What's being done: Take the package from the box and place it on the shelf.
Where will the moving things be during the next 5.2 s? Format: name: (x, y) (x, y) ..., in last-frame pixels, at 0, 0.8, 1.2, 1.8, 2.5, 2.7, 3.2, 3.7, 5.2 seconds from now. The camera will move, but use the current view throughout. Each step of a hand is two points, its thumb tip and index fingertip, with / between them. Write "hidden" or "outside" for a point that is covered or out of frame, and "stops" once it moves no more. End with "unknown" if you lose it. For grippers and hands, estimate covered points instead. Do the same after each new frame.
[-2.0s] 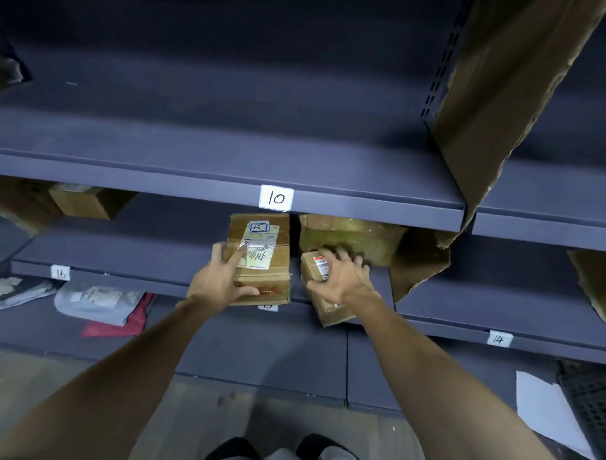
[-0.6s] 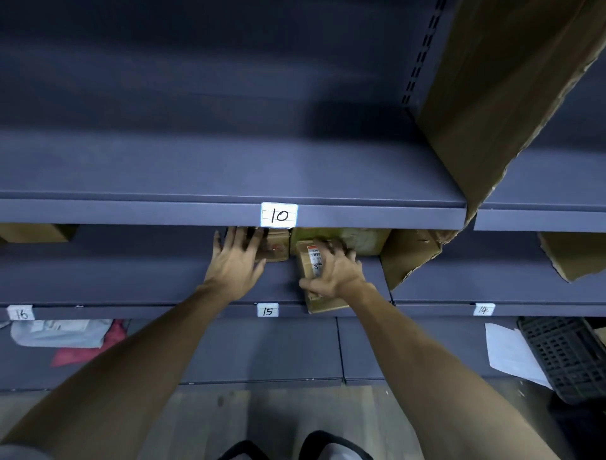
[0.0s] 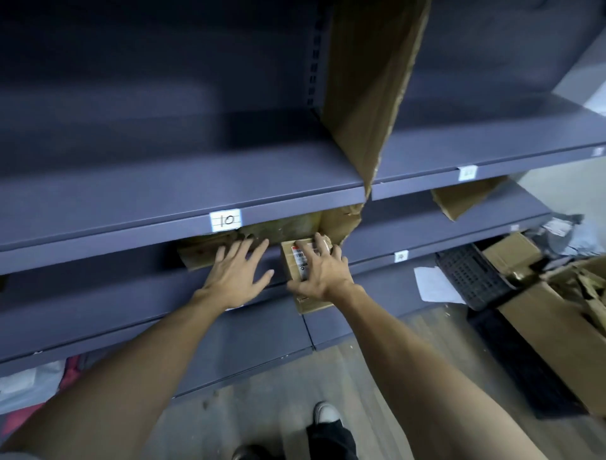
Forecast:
small cardboard box with white label: (305, 273) (371, 292) (255, 347) outside outside outside outside outside outside
left hand: (271, 269)/(263, 239) (314, 302)/(286, 262) (188, 366)/(155, 327) outside outside outside outside outside outside/(46, 328)
right hand: (288, 282)/(300, 239) (333, 300)/(328, 252) (230, 359)/(218, 297) (28, 453)/(36, 366) outside outside outside/(11, 313) (4, 295)/(3, 259) (37, 379)/(100, 330)

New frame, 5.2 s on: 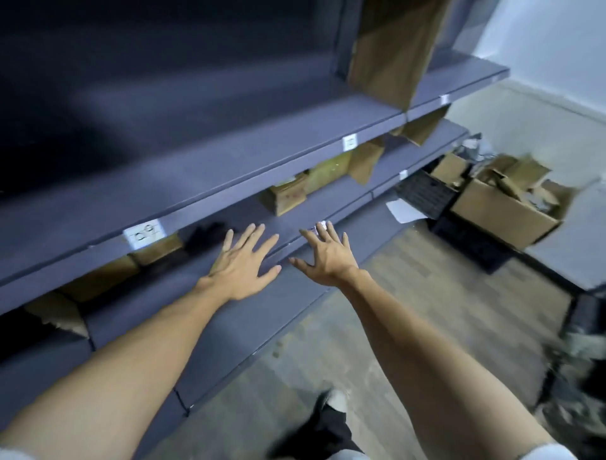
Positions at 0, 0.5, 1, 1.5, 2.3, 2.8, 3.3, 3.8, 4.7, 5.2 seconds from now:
left hand: (279, 264)/(275, 230) (409, 231)/(410, 202) (515, 209)/(508, 188) (539, 179)/(546, 165) (562, 144)/(562, 141) (586, 141)/(583, 139) (577, 146)/(573, 147) (558, 168)/(560, 164) (544, 164)/(546, 158) (548, 176)/(554, 173)
right hand: (291, 256)/(303, 226) (419, 233)/(432, 214) (523, 220)/(536, 208) (555, 189)/(572, 184) (569, 155)/(584, 154) (585, 148)/(595, 148) (577, 152)/(586, 154) (563, 164)/(570, 168) (553, 170)/(554, 171) (558, 168)/(559, 180)

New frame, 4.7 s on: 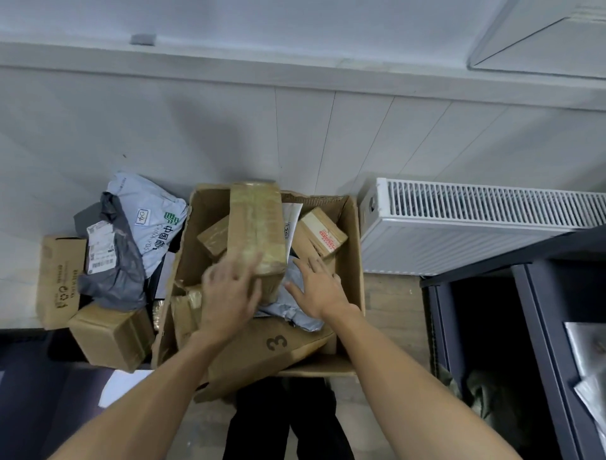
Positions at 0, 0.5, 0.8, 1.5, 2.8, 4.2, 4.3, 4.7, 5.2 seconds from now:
large yellow-taped cardboard box: (257, 233) (277, 234) (279, 240) (309, 243) (338, 262) (315, 255) (315, 255) (303, 243) (253, 224)
white padded envelope marked 03: (292, 223) (292, 223) (292, 223) (292, 223) (276, 234) (239, 273) (239, 274) (229, 263) (168, 272)
left hand: (260, 282)/(255, 250) (287, 296)/(296, 269) (256, 281)/(232, 265) (276, 297)/(278, 277) (279, 264)/(274, 245) (232, 290)/(224, 273) (229, 290)/(225, 268) (215, 284)/(209, 247) (155, 305)/(130, 255)
right hand: (287, 280)/(295, 256) (295, 255)/(317, 256) (311, 274)/(310, 263) (331, 257)/(327, 268) (308, 281)/(348, 255) (286, 283)/(327, 252) (288, 283)/(327, 251) (283, 275)/(322, 234) (235, 283)/(285, 200)

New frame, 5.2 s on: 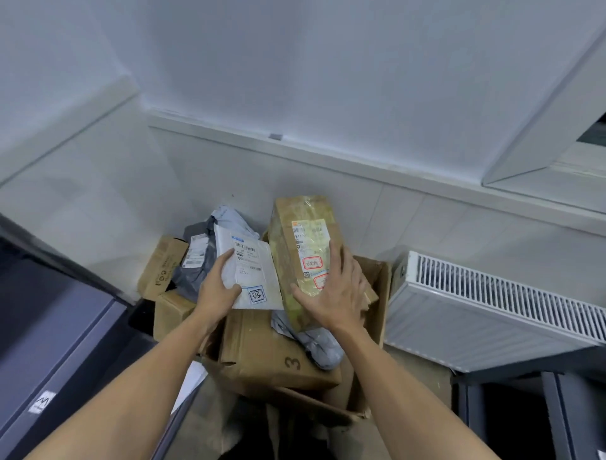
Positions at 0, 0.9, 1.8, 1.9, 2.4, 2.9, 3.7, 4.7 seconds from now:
large yellow-taped cardboard box: (308, 258) (166, 324) outside outside outside hidden hidden hidden
white padded envelope marked 03: (249, 269) (114, 326) outside outside hidden hidden hidden hidden
left hand: (236, 287)/(233, 251) (82, 366)/(65, 318) outside outside unknown
right hand: (292, 281)/(335, 240) (142, 361)/(210, 277) outside/(119, 409) outside/(78, 459) unknown

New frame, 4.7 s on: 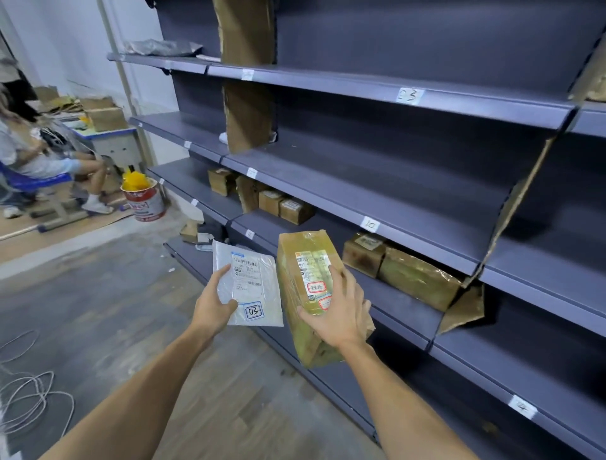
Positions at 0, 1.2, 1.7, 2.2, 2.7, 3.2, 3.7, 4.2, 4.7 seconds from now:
large yellow-taped cardboard box: (314, 294) (218, 233) (209, 199) (182, 179) (139, 136) (144, 106) (158, 105) (156, 102) (140, 94)
white padded envelope marked 03: (248, 285) (176, 226) (171, 198) (151, 179) (115, 138) (121, 109) (138, 104) (145, 106) (149, 109)
left hand: (229, 303)/(230, 265) (160, 239)/(163, 211) (156, 208)/(157, 183) (141, 188)/(139, 167) (105, 146)/(104, 127) (114, 116)/(112, 99) (129, 109)/(129, 95) (137, 110)/(140, 97) (141, 113)/(146, 102)
right hand: (298, 305)/(331, 267) (202, 240)/(237, 211) (196, 205)/(224, 182) (169, 185)/(194, 165) (127, 142)/(150, 124) (132, 106)/(151, 92) (144, 91)/(157, 94) (151, 78)/(164, 86) (136, 99)/(151, 83)

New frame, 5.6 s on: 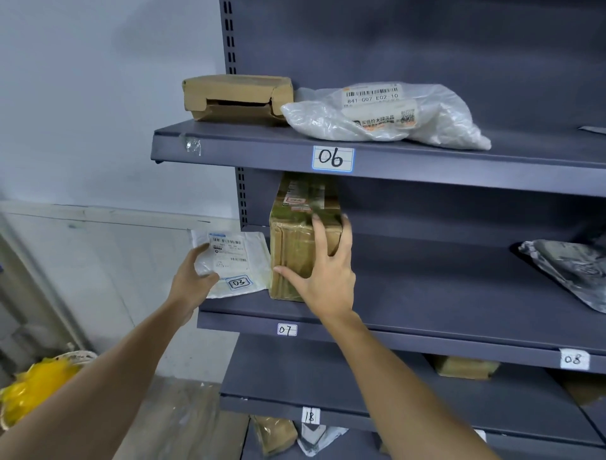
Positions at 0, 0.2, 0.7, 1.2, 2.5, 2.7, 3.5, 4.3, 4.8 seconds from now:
large yellow-taped cardboard box: (305, 237) (305, 240) (294, 246) (294, 246) hidden hidden hidden hidden hidden
white padded envelope marked 03: (232, 263) (226, 264) (193, 295) (232, 337) outside outside outside outside outside
left hand: (213, 275)/(210, 244) (209, 279)/(205, 246) (164, 314)/(165, 273) (209, 348)/(214, 302) outside outside outside outside outside
right hand: (275, 266)/(318, 213) (284, 273)/(322, 216) (286, 330)/(318, 284) (354, 392)/(386, 342) outside outside unknown

